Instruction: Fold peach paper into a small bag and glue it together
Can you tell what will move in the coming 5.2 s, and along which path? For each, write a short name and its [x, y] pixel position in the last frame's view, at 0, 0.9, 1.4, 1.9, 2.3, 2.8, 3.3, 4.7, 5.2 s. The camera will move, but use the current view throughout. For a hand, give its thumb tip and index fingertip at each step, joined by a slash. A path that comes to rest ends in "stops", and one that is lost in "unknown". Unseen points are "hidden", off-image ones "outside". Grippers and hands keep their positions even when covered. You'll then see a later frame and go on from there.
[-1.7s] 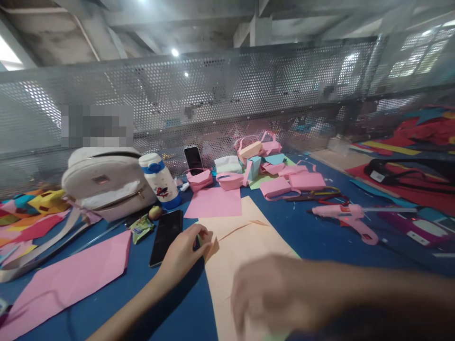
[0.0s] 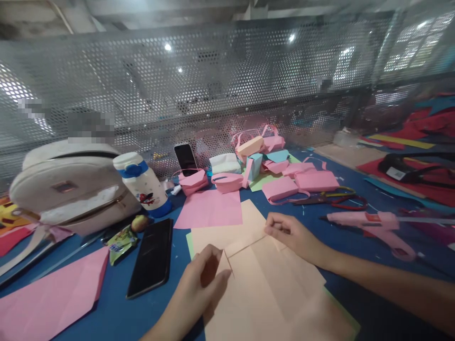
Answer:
creased peach paper sheet: [270, 286] [258, 303] [253, 287] [249, 282] [246, 276] [248, 275] [249, 279] [250, 277] [249, 275]
left hand: [229, 268]/[221, 272] [220, 252]/[204, 278] [222, 257]/[225, 264] [218, 254]/[221, 267] [215, 251]/[218, 258] [222, 255]/[207, 278] [223, 252]/[210, 279] [220, 249]/[212, 272] [226, 256]/[204, 277]
right hand: [262, 227]/[273, 236] [260, 243]/[267, 250] [258, 238]/[269, 244] [259, 244]/[277, 247] [259, 245]/[272, 248] [262, 244]/[267, 248] [256, 246]/[281, 247] [258, 244]/[270, 250] [259, 238]/[270, 247]

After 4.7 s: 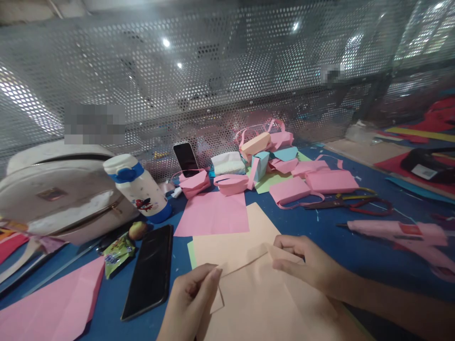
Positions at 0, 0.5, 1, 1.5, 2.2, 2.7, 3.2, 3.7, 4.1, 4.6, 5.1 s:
creased peach paper sheet: [262, 303] [260, 300] [267, 303] [262, 305] [261, 303] [258, 312] [251, 320] outside outside [267, 316] [262, 282]
left hand: [225, 268]/[217, 293] [232, 276]/[207, 300] [238, 292]/[224, 244] [211, 262]/[220, 278] [220, 269]/[224, 258] [222, 273]/[224, 268] [223, 268]/[209, 294] [230, 282]/[228, 279] [240, 296]/[241, 281] [232, 303]/[218, 239] [214, 271]/[211, 236]
right hand: [270, 261]/[284, 267] [271, 253]/[283, 263] [274, 241]/[269, 238] [280, 230]/[273, 232] [273, 250]/[268, 241] [273, 246]/[270, 247] [281, 315]/[258, 285] [289, 318]/[250, 294] [283, 332]/[255, 314] [271, 268]/[266, 267] [275, 246]/[270, 241]

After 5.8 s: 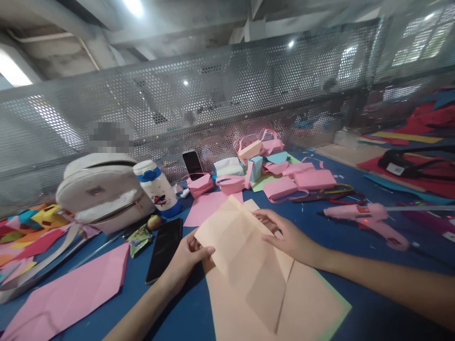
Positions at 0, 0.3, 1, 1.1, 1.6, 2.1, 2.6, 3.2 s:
creased peach paper sheet: [247, 258] [252, 263] [257, 257] [257, 257] [247, 226] [234, 269] [233, 290] [262, 278]
left hand: [216, 247]/[216, 231] [228, 245]/[228, 234] [260, 255]/[254, 246] [259, 255]/[256, 243] [212, 212]/[208, 222] [167, 221]/[162, 229] [180, 220]/[173, 230] [180, 237]/[191, 228]
right hand: [262, 235]/[252, 216] [253, 263]/[250, 246] [254, 268]/[261, 254] [253, 262]/[260, 253] [272, 202]/[274, 206] [301, 234]/[303, 239] [308, 241]/[293, 208] [274, 233]/[273, 233]

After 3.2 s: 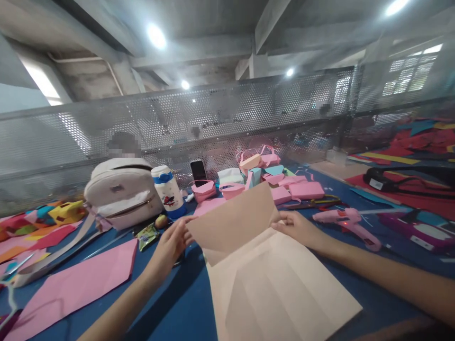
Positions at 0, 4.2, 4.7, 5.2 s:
creased peach paper sheet: [256, 260] [248, 252] [248, 255] [249, 251]
right hand: [267, 226]/[267, 229] [260, 222]/[256, 226] [260, 223]/[257, 227] [261, 222]/[255, 222]

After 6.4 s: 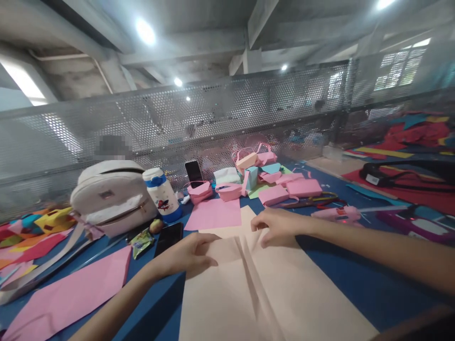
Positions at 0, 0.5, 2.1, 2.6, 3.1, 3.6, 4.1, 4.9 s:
creased peach paper sheet: [259, 294] [257, 289] [251, 278] [260, 296] [259, 299] [258, 284] [247, 277] [257, 281]
left hand: [217, 263]/[227, 244] [211, 261]/[216, 261] [245, 305]/[248, 265] unknown
right hand: [262, 246]/[256, 236] [258, 236]/[255, 243] [257, 291]/[237, 250] [285, 273]/[269, 237] [283, 272]/[270, 239] outside/[247, 318] [277, 285]/[269, 292] [276, 251]/[266, 236]

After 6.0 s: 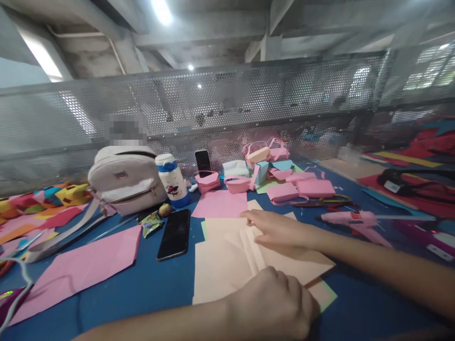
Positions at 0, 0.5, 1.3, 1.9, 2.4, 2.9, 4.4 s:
creased peach paper sheet: [255, 260] [254, 261] [257, 265] [251, 274] [255, 273] [256, 272] [253, 277]
left hand: [299, 300]/[296, 301] [281, 306]/[284, 286] [257, 287]/[270, 273] unknown
right hand: [257, 237]/[239, 220] [260, 234]/[259, 235] [261, 239]/[259, 241] [265, 287]/[244, 254] [266, 285]/[243, 253] [266, 283]/[243, 253] [258, 268]/[246, 236]

